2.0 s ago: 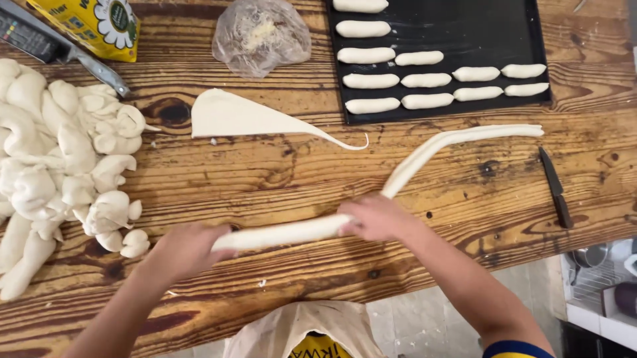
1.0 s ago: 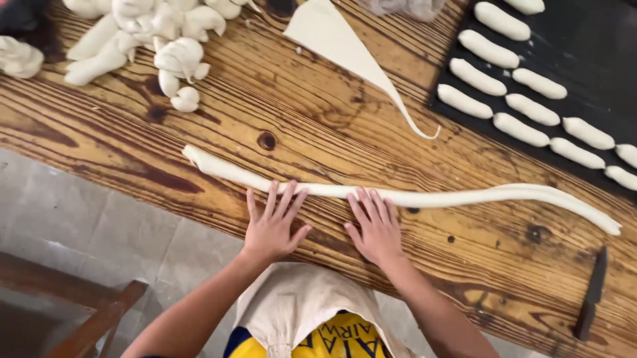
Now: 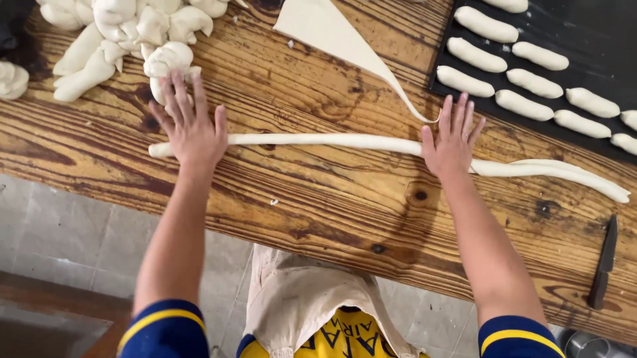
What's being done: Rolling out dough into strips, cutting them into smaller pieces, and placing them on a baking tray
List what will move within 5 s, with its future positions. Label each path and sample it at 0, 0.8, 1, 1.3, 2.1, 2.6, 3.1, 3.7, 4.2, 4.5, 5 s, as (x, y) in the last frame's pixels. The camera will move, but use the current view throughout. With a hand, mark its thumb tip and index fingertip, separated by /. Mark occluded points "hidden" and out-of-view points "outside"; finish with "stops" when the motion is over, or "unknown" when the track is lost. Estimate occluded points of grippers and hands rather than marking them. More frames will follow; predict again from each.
long dough rope: (388, 144) (389, 139) (400, 167) (396, 186) (409, 206) (411, 201) (424, 199) (417, 186) (432, 186) (417, 223) (415, 180)
left hand: (224, 107)/(201, 74) (172, 99)/(137, 70) (243, 163)/(235, 131) (364, 207)/(357, 175) (376, 204)/(371, 192) (378, 195)/(370, 187) (512, 281)/(524, 249) (489, 252)/(494, 220) (467, 170)/(461, 140) (418, 241)/(419, 211) (421, 164)/(402, 133)
right hand: (419, 131)/(442, 99) (444, 137)/(469, 111) (426, 189)/(434, 160) (474, 189)/(482, 172) (602, 266)/(605, 260) (591, 306)/(589, 294) (482, 273)/(497, 250) (510, 258)/(517, 234) (560, 218)/(568, 195) (540, 253)/(547, 230) (445, 178)/(462, 155)

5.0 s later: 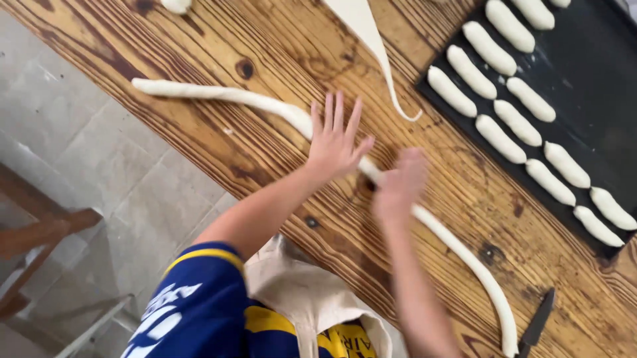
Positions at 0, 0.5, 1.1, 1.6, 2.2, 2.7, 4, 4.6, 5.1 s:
long dough rope: (363, 164) (344, 131) (337, 127) (317, 157) (336, 143) (330, 165) (383, 225) (400, 239) (417, 239)
left hand: (372, 144)/(363, 106) (349, 94)/(357, 55) (297, 81)/(304, 43) (224, 130)/(235, 98) (218, 88)/(219, 54) (134, 57)/(147, 45) (425, 287)/(440, 271) (458, 343)/(480, 326) (494, 323)/(519, 308)
right hand: (395, 177)/(418, 159) (348, 98)/(374, 83) (335, 107)/(358, 84) (308, 181)/(326, 158) (344, 154)/(362, 133) (347, 189)/(361, 175) outside (466, 332)/(485, 315) (496, 342)/(520, 331)

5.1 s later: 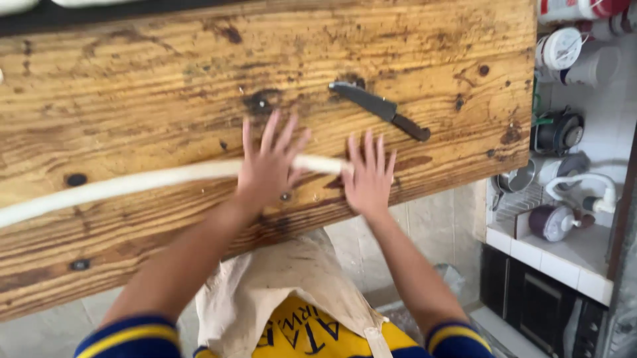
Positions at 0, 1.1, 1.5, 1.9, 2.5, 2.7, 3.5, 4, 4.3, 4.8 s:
long dough rope: (149, 180) (53, 197) (48, 210) (36, 177) (49, 225) (17, 199) outside outside outside outside
left hand: (306, 163)/(311, 127) (169, 153)/(137, 114) (184, 224)/(160, 191) outside outside outside outside outside outside outside
right hand: (344, 164)/(351, 135) (344, 123)/(362, 98) (212, 190)/(198, 164) (196, 123)/(206, 90) (126, 213)/(128, 185) (86, 220)/(85, 192) (72, 251)/(90, 238) (86, 246)/(101, 243) (44, 239)/(63, 236) (29, 247)/(47, 243)

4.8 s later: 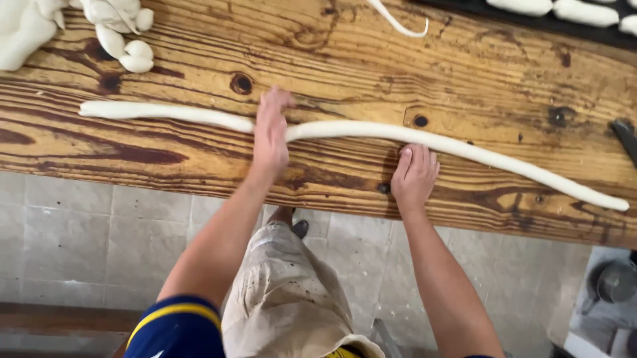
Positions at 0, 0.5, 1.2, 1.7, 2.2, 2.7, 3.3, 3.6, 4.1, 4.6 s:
long dough rope: (358, 128) (357, 119) (454, 141) (477, 151) (471, 150) (446, 144) stops
medium dough strip with a pointed tip: hidden hidden (171, 94) (153, 94) (121, 100) stops
left hand: (277, 110)/(294, 99) (288, 35)/(294, 12) (294, 58)/(302, 40) (227, 105)/(219, 79) (324, 143)/(323, 115) (276, 110)/(281, 93) (302, 131)/(304, 107) (342, 135)/(298, 95) (343, 126)/(281, 88) (396, 145)/(374, 96)
right hand: (410, 149)/(403, 153) (410, 148)/(403, 153) (409, 148)/(403, 154) (413, 148)/(406, 156) (398, 148)/(407, 147) (394, 141)/(407, 122) (401, 164)/(414, 153) (399, 167)/(412, 155) (399, 167)/(412, 156) (409, 177)/(412, 170)

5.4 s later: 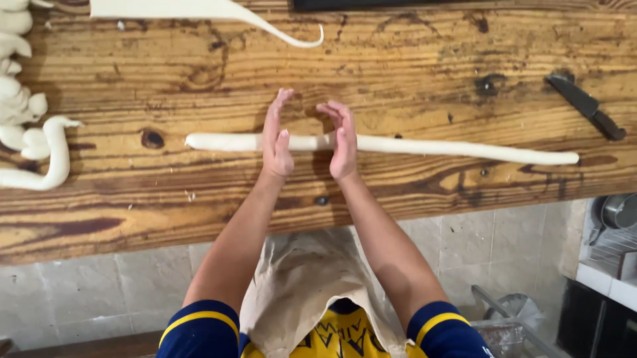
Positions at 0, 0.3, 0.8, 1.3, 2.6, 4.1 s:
long dough rope: (383, 144) (374, 120) (376, 130) (376, 112) (371, 128) (461, 140)
left hand: (284, 127)/(285, 93) (304, 75)/(311, 39) (300, 131)/(307, 101) (284, 51)/(290, 13) (288, 123)/(296, 93) (307, 139)/(313, 109)
right hand: (343, 127)/(330, 103) (326, 74)/(321, 52) (336, 108)/(320, 87) (331, 65)/(325, 39) (333, 115)/(325, 91) (338, 75)/(336, 57)

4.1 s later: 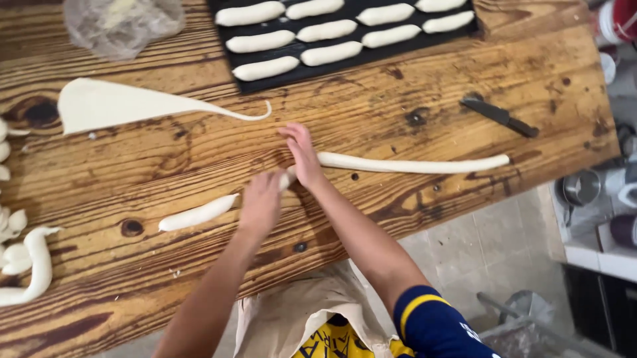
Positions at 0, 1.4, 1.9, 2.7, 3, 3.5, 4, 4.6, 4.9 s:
long dough rope: (413, 167) (432, 126) (433, 147) (433, 140) (433, 128) (433, 141) (424, 116) (479, 112) (486, 124)
small dough roll: hidden hidden hidden hidden hidden hidden hidden (410, 106) (413, 134)
left hand: (279, 197)/(279, 171) (418, 101)/(417, 81) (415, 138)/(412, 120) (412, 133)/(409, 114) (411, 114)/(405, 92) (413, 141)/(407, 119) (394, 97)/(395, 81) (397, 96)/(399, 84) (410, 144)/(405, 125)
right hand: (292, 141)/(289, 127) (441, 106)/(431, 95) (448, 137)/(425, 124) (447, 131)/(427, 117) (440, 115)/(420, 101) (442, 131)/(427, 115) (429, 98)/(423, 81) (430, 76)/(424, 65) (424, 114)/(420, 98)

